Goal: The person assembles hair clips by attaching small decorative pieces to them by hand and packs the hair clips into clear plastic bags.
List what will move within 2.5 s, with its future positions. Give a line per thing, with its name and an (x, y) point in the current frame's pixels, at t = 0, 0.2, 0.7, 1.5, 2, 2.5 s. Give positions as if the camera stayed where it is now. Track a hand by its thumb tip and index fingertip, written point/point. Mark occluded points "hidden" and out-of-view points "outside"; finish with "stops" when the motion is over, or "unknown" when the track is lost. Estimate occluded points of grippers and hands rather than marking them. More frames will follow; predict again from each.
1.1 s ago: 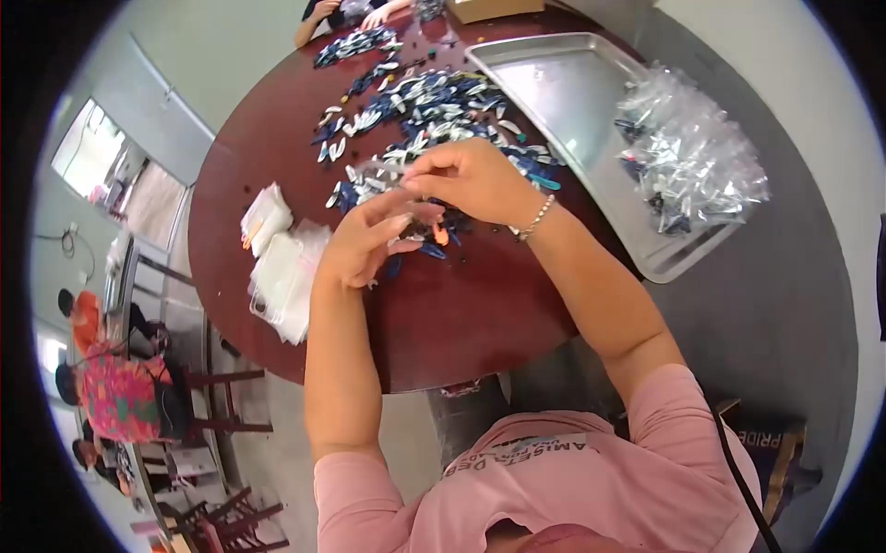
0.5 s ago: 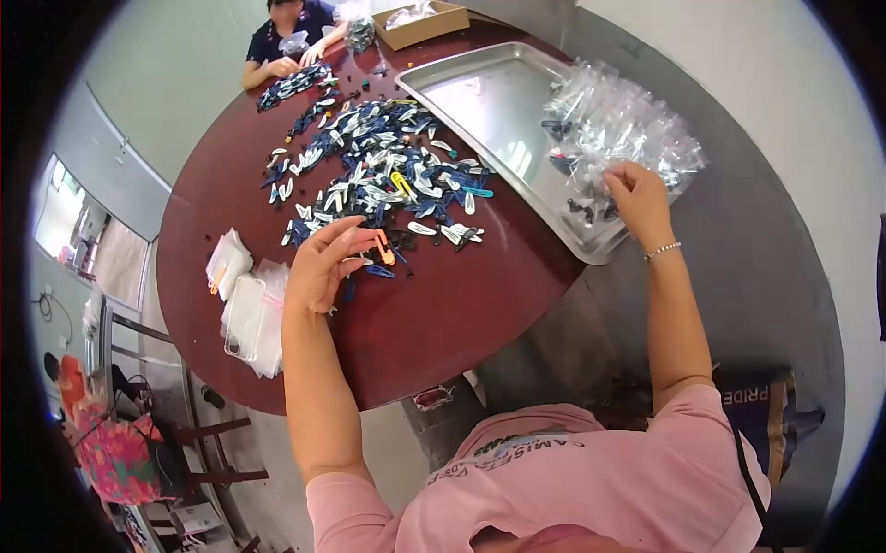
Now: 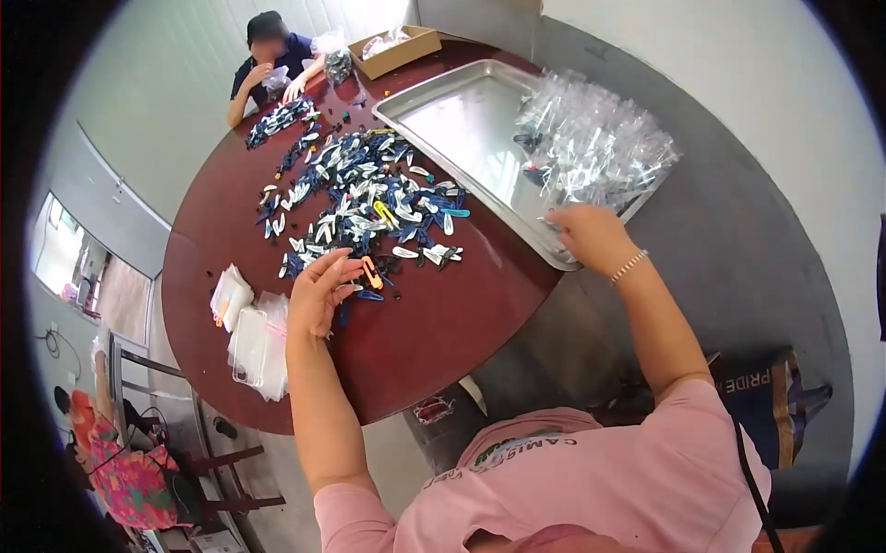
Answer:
small clear plastic bag of hair clips: (568, 203) (578, 183) (580, 184) hidden hidden hidden
right hand: (565, 230)/(556, 219) (573, 204)/(572, 202) (575, 211)/(569, 208) (398, 477)/(355, 470) (433, 401)/(413, 388) (529, 326)/(513, 323)

